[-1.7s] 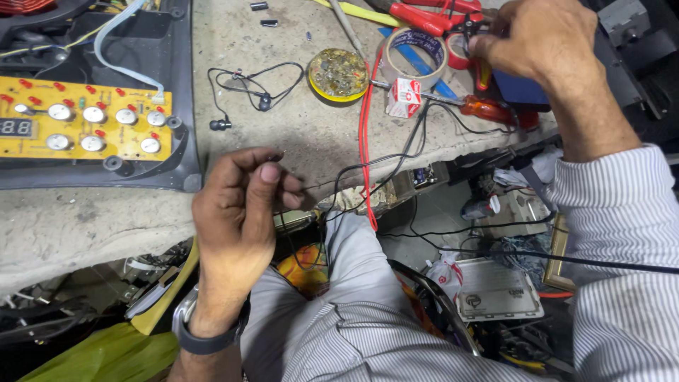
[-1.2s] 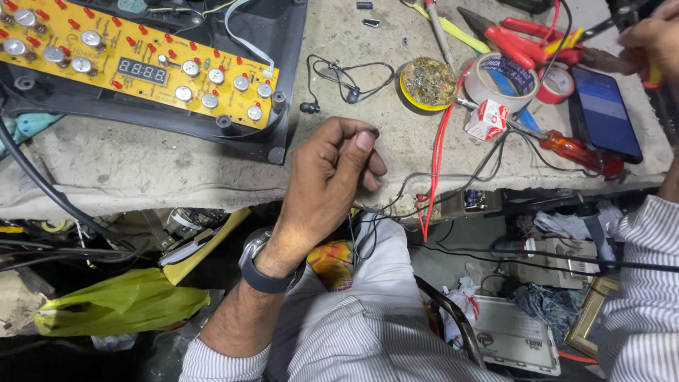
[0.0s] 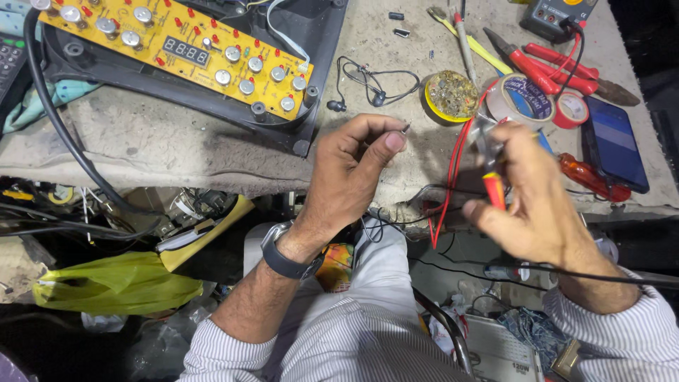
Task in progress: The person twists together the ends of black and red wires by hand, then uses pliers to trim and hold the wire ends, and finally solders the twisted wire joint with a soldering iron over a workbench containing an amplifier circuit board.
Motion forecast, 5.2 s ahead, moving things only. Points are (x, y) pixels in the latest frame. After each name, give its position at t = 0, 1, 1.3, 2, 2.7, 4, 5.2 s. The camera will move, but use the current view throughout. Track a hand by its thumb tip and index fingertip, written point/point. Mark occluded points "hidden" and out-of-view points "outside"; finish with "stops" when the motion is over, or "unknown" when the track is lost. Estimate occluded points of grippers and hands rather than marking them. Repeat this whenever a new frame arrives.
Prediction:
thin black earphone cable: (404, 129) (415, 160) (416, 163) (414, 160) (373, 165) (403, 147) (416, 155)
wire cutters with red and yellow handles: (490, 170) (453, 198) (447, 201) (443, 200) (540, 145) hidden (494, 44)
left hand: (400, 140)/(403, 131) (412, 164)/(408, 160) (411, 168)/(409, 164) (408, 170)/(406, 171) (402, 167)/(398, 173) (403, 153)/(395, 153) (408, 162)/(400, 157)
right hand: (477, 206)/(487, 149) (458, 233)/(451, 185) (449, 228)/(449, 196) (445, 239)/(441, 199) (533, 182)/(528, 149) unknown

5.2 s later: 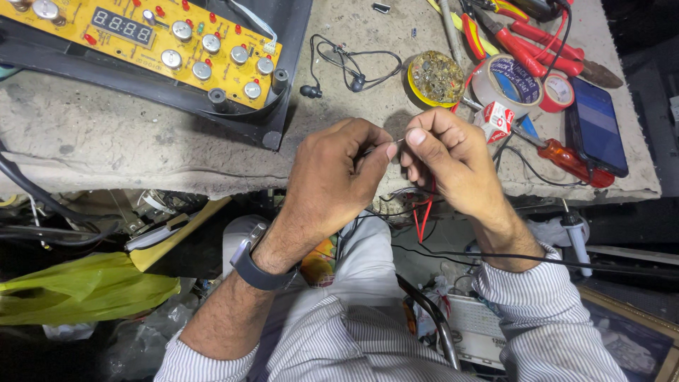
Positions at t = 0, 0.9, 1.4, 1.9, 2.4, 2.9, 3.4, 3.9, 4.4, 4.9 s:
right hand: (417, 134)/(410, 140) (419, 139)/(434, 106) (415, 143)/(449, 109) (414, 148)/(461, 130) (411, 154)/(460, 132) (423, 145)/(466, 119) (416, 151)/(468, 131) (416, 153)/(473, 143) (422, 148)/(478, 142) (430, 148)/(478, 131)

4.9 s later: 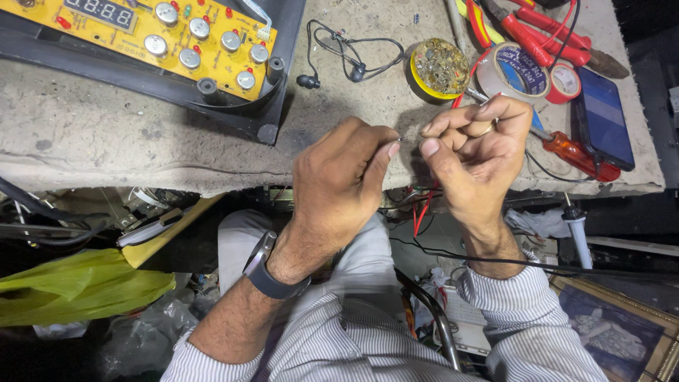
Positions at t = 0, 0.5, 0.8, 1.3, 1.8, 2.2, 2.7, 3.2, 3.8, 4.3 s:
left hand: (394, 147)/(391, 138) (395, 147)/(390, 138) (396, 149)/(391, 141) (395, 148)/(390, 142) (396, 151)/(390, 144) (403, 161)/(397, 132) (395, 153)/(393, 112) (396, 154)/(392, 114) (402, 159)/(392, 110) (401, 147)/(390, 108)
right hand: (431, 142)/(480, 123) (432, 140)/(471, 130) (427, 141)/(461, 123) (424, 146)/(469, 129) (418, 143)/(471, 130) (422, 143)/(475, 123) (421, 147)/(467, 120) (416, 145)/(465, 116) (422, 142)/(471, 125) (421, 141)/(470, 128)

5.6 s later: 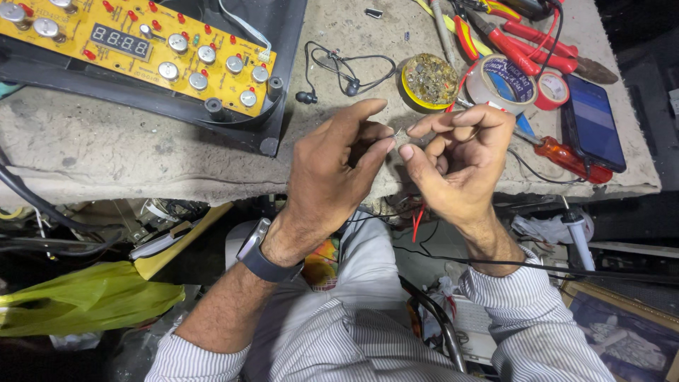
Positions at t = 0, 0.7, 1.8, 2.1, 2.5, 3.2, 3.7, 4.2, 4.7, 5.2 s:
thin black earphone cable: (394, 136) (367, 140) (363, 149) (364, 145) (367, 145) (375, 153) (378, 150) (385, 146) (349, 176) (353, 181)
round yellow tin of soldering flux: (430, 82) (428, 80) (401, 140) stops
left hand: (390, 144)/(378, 101) (362, 149)/(345, 109) (358, 158)/(338, 122) (362, 157)/(336, 117) (365, 155)/(341, 116) (370, 160)/(353, 121) (372, 158)/(358, 115) (377, 152)/(363, 108) (365, 135)/(355, 95) (372, 130)/(362, 88)
right hand: (407, 150)/(458, 126) (406, 128)/(460, 49) (418, 126)/(440, 100) (408, 146)/(421, 125) (395, 160)/(420, 122) (391, 153)/(436, 128) (393, 153)/(443, 133) (398, 147)/(446, 120) (606, 214)/(606, 227) (624, 260)/(561, 250)

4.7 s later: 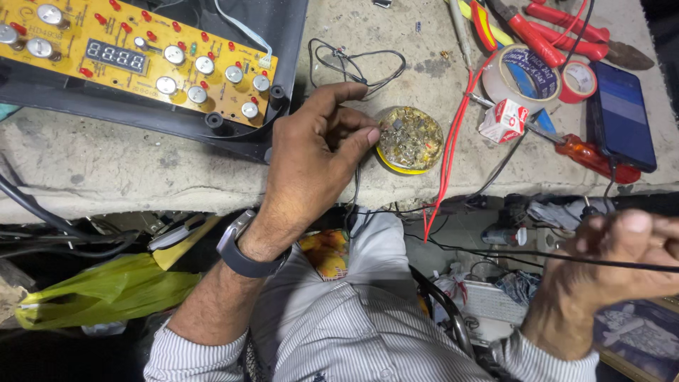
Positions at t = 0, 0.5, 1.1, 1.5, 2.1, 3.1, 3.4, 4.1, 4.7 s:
thin black earphone cable: (358, 175) (362, 179) (363, 185) (364, 182) (361, 187) (364, 189) (363, 190) (361, 191) (367, 184)
soldering iron with pale blue handle: (590, 213) (595, 219) (625, 240) outside (527, 160) (518, 145) (517, 144) (514, 141) (597, 177)
left hand: (374, 132)/(363, 90) (381, 127)/(370, 82) (384, 120)/(374, 76) (396, 105)/(387, 61) (390, 102)/(388, 59) (386, 106)/(392, 67) (387, 106)/(393, 67) (388, 106)/(389, 71) (390, 116)/(374, 83)
right hand: (631, 211)/(630, 224) (647, 252)/(580, 241) (650, 244)/(623, 242) outside (553, 164)/(544, 156) (543, 135)/(529, 151) (543, 135)/(530, 151) (543, 129)/(523, 155) (636, 192)/(593, 172)

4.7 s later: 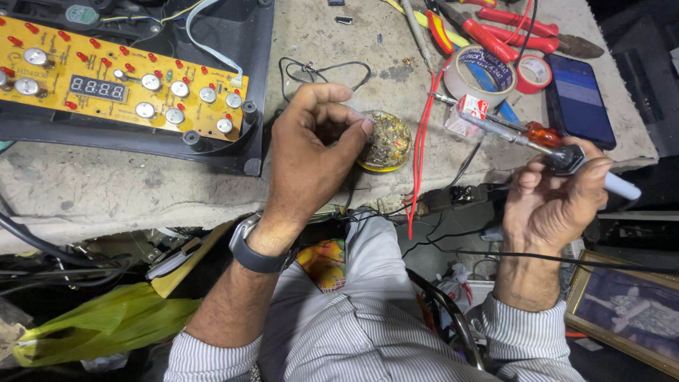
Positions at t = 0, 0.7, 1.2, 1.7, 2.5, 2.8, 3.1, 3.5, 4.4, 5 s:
thin black earphone cable: (351, 189) (337, 187) (335, 188) (337, 190) (354, 186) (360, 183) (360, 172) stops
soldering iron with pale blue handle: (568, 160) (615, 196) (575, 188) (576, 189) (638, 197) (651, 192) (543, 131) (500, 122) stops
left hand: (366, 123)/(347, 94) (339, 139)/(316, 108) (333, 144)/(309, 110) (337, 145)/(313, 110) (354, 134)/(332, 103) (363, 128)/(340, 96) (357, 117)/(326, 86) (353, 118)/(320, 84) (359, 121)/(326, 85) (359, 122)/(327, 86)
right hand: (608, 172)/(568, 158) (674, 208)/(611, 204) (617, 194)/(572, 189) (617, 193)/(575, 191) outside/(635, 199) outside/(655, 186) (572, 138)/(545, 142) (530, 113)/(506, 124) (532, 111)/(506, 121) (532, 112)/(506, 116)

